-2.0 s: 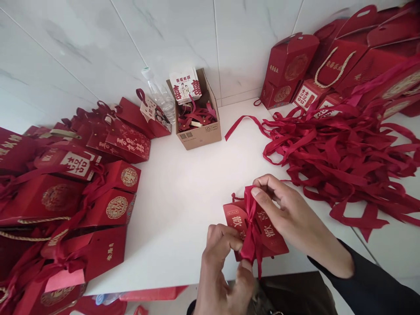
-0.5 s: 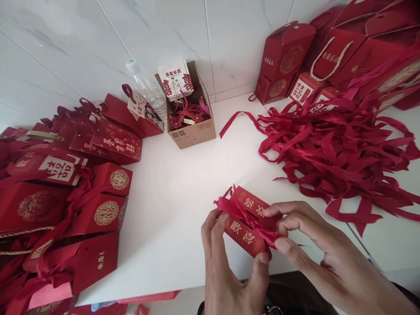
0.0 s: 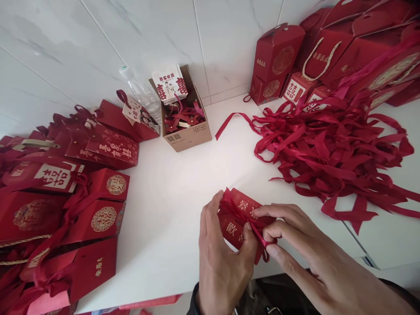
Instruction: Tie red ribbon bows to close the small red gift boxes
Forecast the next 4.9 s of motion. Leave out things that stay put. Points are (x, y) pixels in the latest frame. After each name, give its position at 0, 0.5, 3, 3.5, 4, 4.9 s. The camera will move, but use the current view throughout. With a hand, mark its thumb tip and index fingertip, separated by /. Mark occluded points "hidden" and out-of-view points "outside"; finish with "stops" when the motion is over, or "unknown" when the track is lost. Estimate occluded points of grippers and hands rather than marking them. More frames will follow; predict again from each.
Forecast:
red gift box with printed characters and ribbon bow: (243, 224) (244, 223) (104, 172) (47, 189) (50, 178) (50, 178)
left hand: (239, 222)/(222, 192) (235, 223)/(219, 196) (123, 183)/(36, 189) (64, 202)/outside (186, 174)/(180, 164) (185, 177)/(183, 167)

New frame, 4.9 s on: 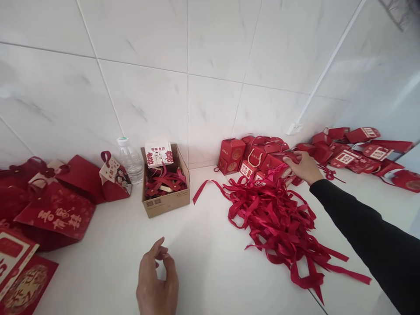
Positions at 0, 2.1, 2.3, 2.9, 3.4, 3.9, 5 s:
small red gift box with rounded flaps: (292, 160) (195, 244) (194, 246) (202, 268) (202, 269) stops
red ribbon strip: hidden (279, 159) (268, 175) (217, 250) (210, 257) (206, 257) (199, 259)
left hand: (164, 255)/(161, 240) (197, 261)/(170, 233) (190, 263)/(175, 236) (189, 277)/(194, 258) (194, 272)/(202, 255) (194, 263)/(201, 250) (192, 264)/(200, 260)
right hand: (285, 155)/(288, 150) (284, 146)/(269, 152) unknown

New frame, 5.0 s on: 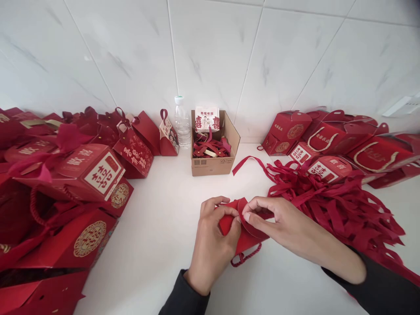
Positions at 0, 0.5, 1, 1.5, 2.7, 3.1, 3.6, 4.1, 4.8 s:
small red gift box with rounded flaps: (241, 227) (242, 225) (240, 230) (240, 228) (241, 223) (241, 223) (243, 225) (241, 230) (231, 230)
red ribbon strip: (242, 216) (241, 215) (236, 206) (229, 210) (220, 213) (217, 217) (238, 193) (241, 186) (220, 224)
left hand: (233, 218)/(241, 217) (236, 221)/(244, 212) (235, 215)/(239, 220) (221, 209)/(223, 219) (207, 205)/(222, 211) (206, 213)/(227, 204) (234, 220)/(235, 200) (217, 218)/(221, 216) (207, 211)/(214, 209)
right hand: (244, 211)/(244, 223) (244, 211)/(244, 218) (244, 215)/(239, 207) (238, 218)/(232, 206) (294, 225)/(284, 207) (275, 219)/(265, 192) (244, 195)/(243, 203) (245, 193)/(231, 175) (235, 223)/(225, 226)

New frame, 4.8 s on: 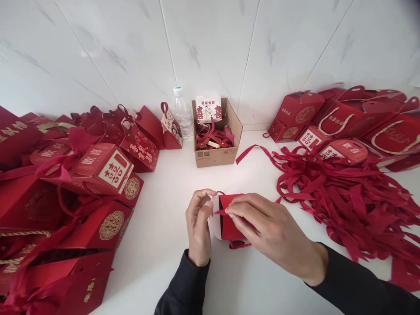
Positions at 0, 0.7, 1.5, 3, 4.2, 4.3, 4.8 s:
small red gift box with rounded flaps: (233, 218) (235, 219) (275, 229) stops
red ribbon strip: (222, 213) (221, 212) (231, 211) (240, 211) (235, 218) (237, 223) (239, 218)
left hand: (210, 201)/(216, 199) (216, 202)/(222, 197) (149, 224)/(161, 231) (220, 203)/(221, 203) (224, 212)/(227, 218) (224, 217)/(229, 220) (225, 210)/(229, 210)
right hand: (236, 211)/(227, 214) (231, 213)/(221, 216) (266, 214)/(259, 210) (267, 213)/(263, 215) (269, 212)/(264, 220) (270, 210)/(265, 218) (274, 215)/(301, 233)

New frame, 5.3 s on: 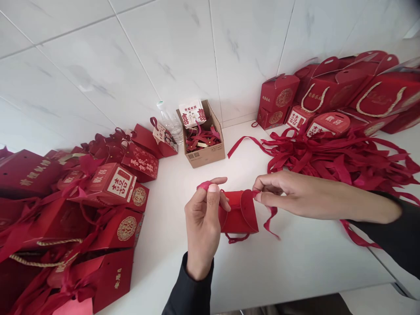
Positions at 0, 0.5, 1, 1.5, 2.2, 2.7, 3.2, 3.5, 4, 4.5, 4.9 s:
small red gift box with rounded flaps: (238, 212) (238, 212) (238, 212) (238, 212) (238, 212) (238, 212) (237, 206) (241, 211) (247, 213) (257, 212) (257, 212)
red ribbon strip: (223, 197) (244, 196) (228, 194) (224, 206) (232, 197) (235, 208) (236, 200) (236, 204) (239, 208) (243, 210) (243, 199)
left hand: (213, 185)/(229, 195) (231, 189)/(240, 194) (235, 183)/(240, 211) (224, 199)/(238, 196) (222, 203)/(229, 199) (191, 205)/(211, 208) (231, 206)/(229, 197) (241, 210)/(230, 197) (239, 212)/(232, 209) (222, 210)/(228, 211) (237, 191)/(242, 197)
right hand: (253, 203)/(267, 209) (255, 195)/(267, 197) (240, 185)/(219, 169) (235, 182)/(227, 188) (240, 184)/(243, 190) (267, 196)/(270, 202) (255, 201)/(267, 223) (248, 190)/(255, 205) (254, 198)/(266, 214) (260, 197)/(270, 211) (253, 192)/(247, 189)

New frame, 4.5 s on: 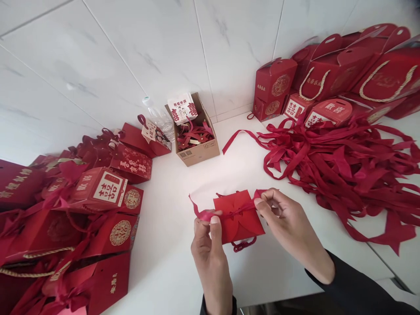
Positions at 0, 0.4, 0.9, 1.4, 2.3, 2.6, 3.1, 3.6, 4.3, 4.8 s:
red ribbon strip: (235, 212) (234, 202) (231, 198) (233, 207) (238, 210) (236, 210) (231, 202) (233, 199) (236, 202) (235, 205)
left hand: (213, 213)/(220, 212) (227, 194)/(234, 198) (230, 206)/(232, 205) (214, 194)/(220, 194) (218, 223)/(212, 214) (220, 225)/(210, 220) (232, 204)/(236, 218) (235, 205)/(239, 205) (236, 206)/(240, 205) (234, 205)/(242, 203)
right hand: (253, 197)/(263, 211) (244, 193)/(239, 190) (242, 197)/(237, 202) (251, 192)/(245, 192) (254, 197)/(247, 200) (254, 197)/(249, 198) (242, 210)/(232, 205) (244, 201)/(238, 203) (246, 200)/(242, 201) (255, 208)/(244, 208)

